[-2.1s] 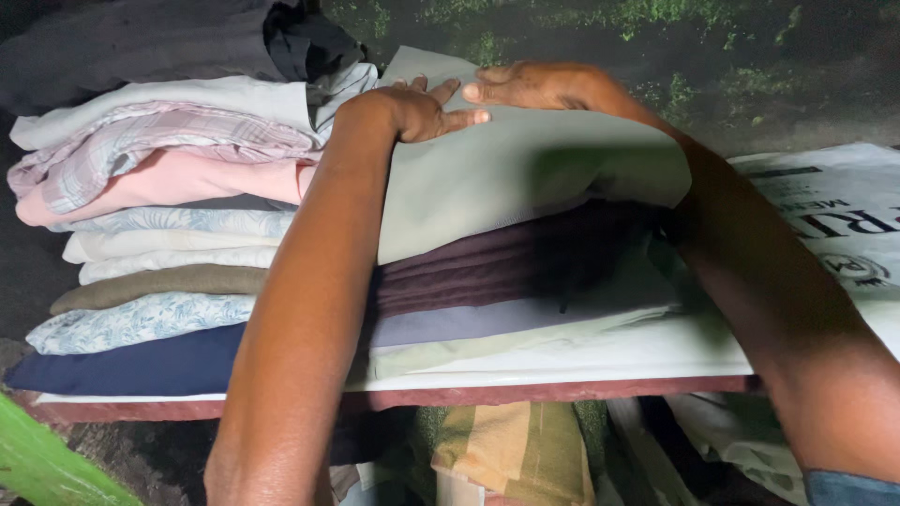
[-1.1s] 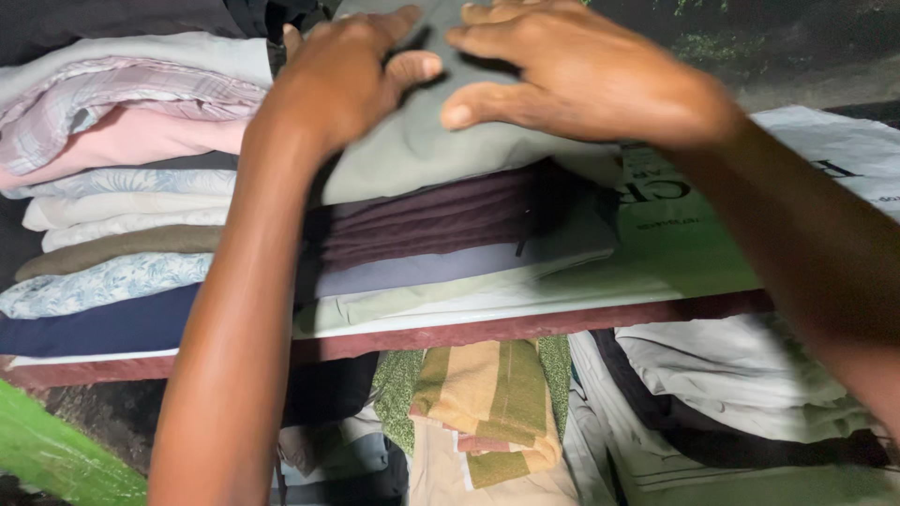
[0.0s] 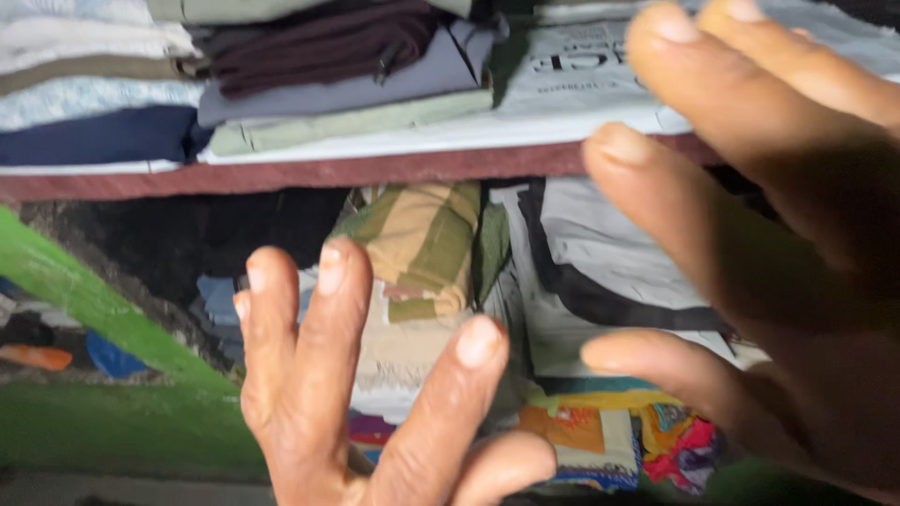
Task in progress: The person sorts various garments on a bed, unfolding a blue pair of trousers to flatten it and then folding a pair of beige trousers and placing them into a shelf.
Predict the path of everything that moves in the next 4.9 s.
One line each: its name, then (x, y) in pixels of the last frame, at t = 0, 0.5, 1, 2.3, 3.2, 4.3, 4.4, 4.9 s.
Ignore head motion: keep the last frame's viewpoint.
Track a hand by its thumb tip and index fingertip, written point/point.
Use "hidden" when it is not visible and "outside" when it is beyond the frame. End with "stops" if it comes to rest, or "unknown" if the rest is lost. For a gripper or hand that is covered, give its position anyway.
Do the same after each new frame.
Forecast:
left hand: (556, 441)/(481, 324) outside outside outside outside outside outside outside
right hand: (614, 356)/(622, 152) outside outside unknown

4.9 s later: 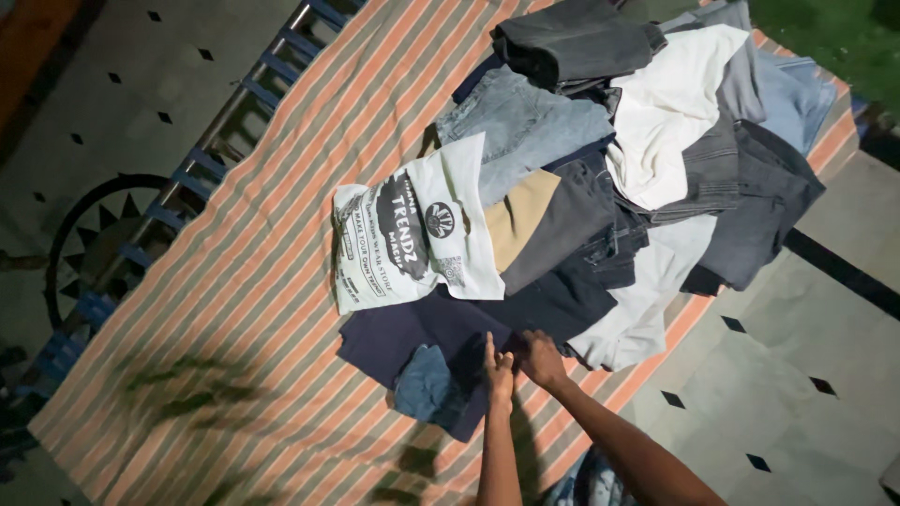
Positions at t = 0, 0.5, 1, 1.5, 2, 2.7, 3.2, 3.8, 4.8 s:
navy blue trousers: (426, 351) (419, 343) (531, 416) outside outside (719, 149) (641, 130) (677, 87) hidden
left hand: (514, 348)/(491, 322) (479, 356)/(452, 343) (516, 402)/(531, 369) (644, 473)/(627, 457) (768, 377)/(718, 338) (588, 246)/(603, 227) (556, 143)/(537, 121) (640, 172)/(640, 156) unknown
right hand: (515, 351)/(519, 326) (475, 379)/(482, 361) (562, 451)/(556, 411) outside/(708, 492) outside (720, 279)/(720, 251) (645, 200)/(643, 181) (716, 169)/(765, 103) outside

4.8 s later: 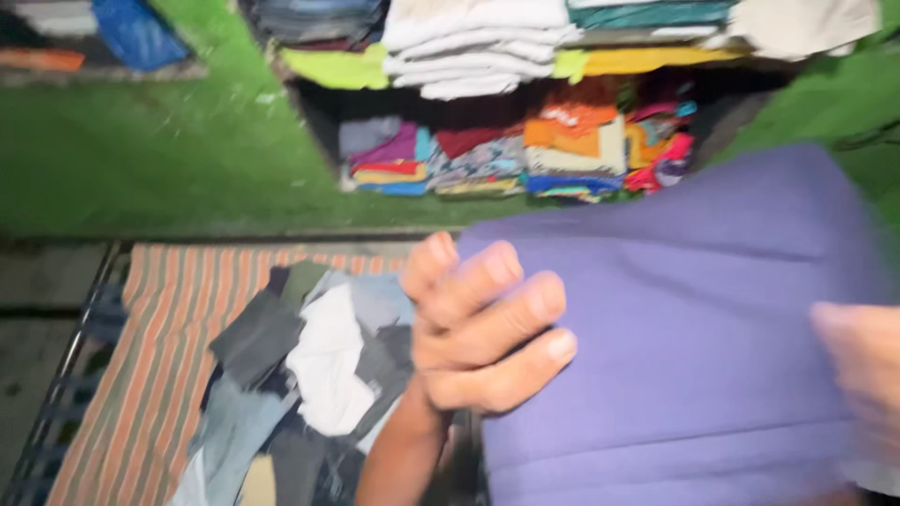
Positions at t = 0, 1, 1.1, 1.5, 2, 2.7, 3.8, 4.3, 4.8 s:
navy blue trousers: (675, 351) (582, 346) (572, 335) (449, 349) (383, 374) (400, 395) (398, 384) (436, 354) (428, 350)
left hand: (527, 324)/(529, 321) (538, 431)/(553, 405) (547, 422)/(559, 402) (423, 408)/(417, 409) (351, 479)/(327, 474) (373, 416)/(355, 392) (294, 470)/(295, 480) (476, 389)/(456, 354) (407, 401)/(395, 384)
right hand: (662, 306)/(636, 268) (677, 355)/(646, 337) (667, 331)/(639, 311) (440, 279)/(423, 255) (366, 432)/(351, 396) (433, 351)/(444, 323) (400, 461)/(397, 409) (401, 463)/(411, 430) (480, 385)/(477, 386)

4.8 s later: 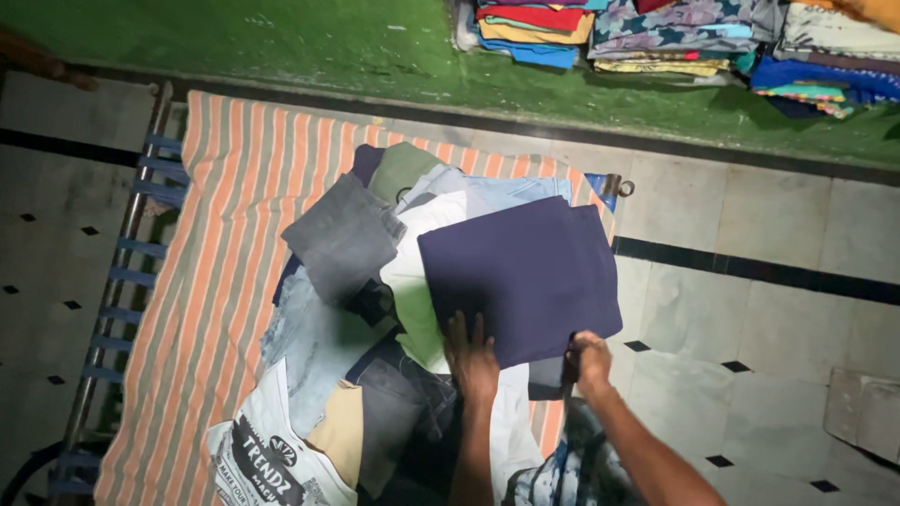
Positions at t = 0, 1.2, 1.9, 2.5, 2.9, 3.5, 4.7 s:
navy blue trousers: (520, 281) (533, 287) (550, 294) (565, 313) (599, 385) (716, 449) outside
left hand: (491, 339)/(479, 316) (507, 352)/(491, 316) (503, 339)/(490, 341) (454, 308)/(482, 302) (465, 348)/(515, 353) (581, 408)/(605, 401) outside
right hand: (578, 331)/(572, 331) (525, 358)/(536, 316) (563, 345)/(545, 364) (599, 360)/(603, 347) (656, 425)/(650, 396) (847, 496)/(822, 433) outside

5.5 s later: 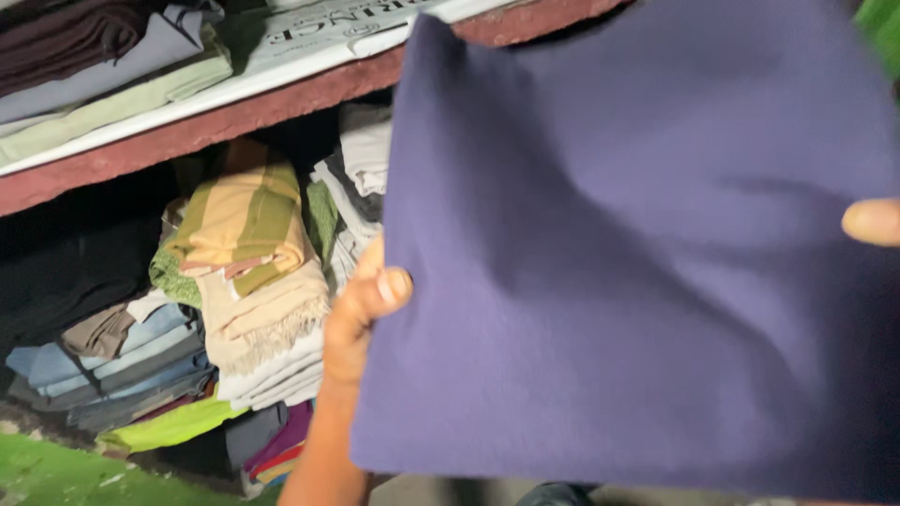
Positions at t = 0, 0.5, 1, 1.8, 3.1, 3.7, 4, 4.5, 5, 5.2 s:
navy blue trousers: (633, 260) (594, 49) outside outside outside outside outside outside hidden hidden
left hand: (402, 280)/(440, 210) outside outside (491, 20)/outside (535, 21)/outside (541, 41)/outside (578, 147)/(600, 77) (563, 313)/(564, 288) (554, 418)/(555, 368) (619, 481)/(622, 428)
right hand: (851, 215)/(829, 155) outside outside outside outside outside (730, 66)/outside (651, 269)/(630, 203) (659, 385)/(661, 308) (725, 452)/(730, 369)

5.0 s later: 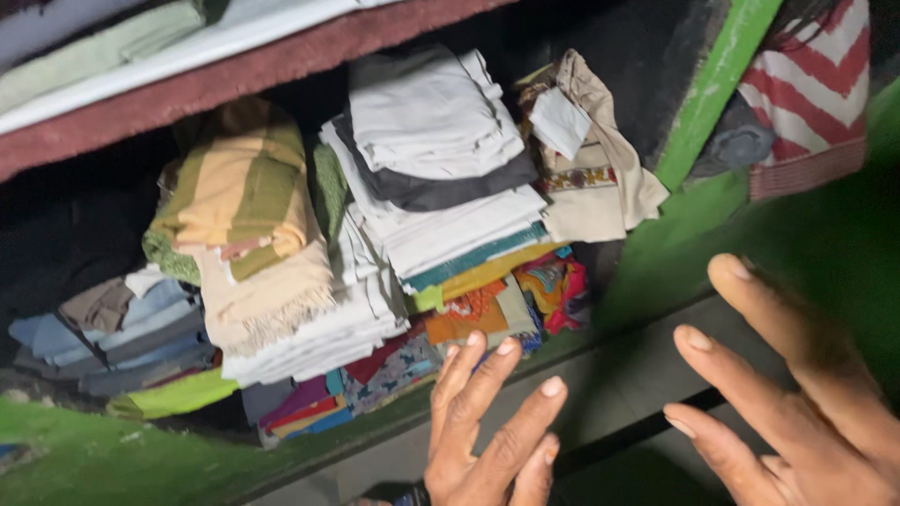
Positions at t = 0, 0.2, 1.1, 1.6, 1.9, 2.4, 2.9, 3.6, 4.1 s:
left hand: (549, 439)/(555, 391) outside/(625, 464) outside outside outside outside outside outside outside
right hand: (670, 418)/(684, 340) (738, 500)/(759, 420) outside unknown

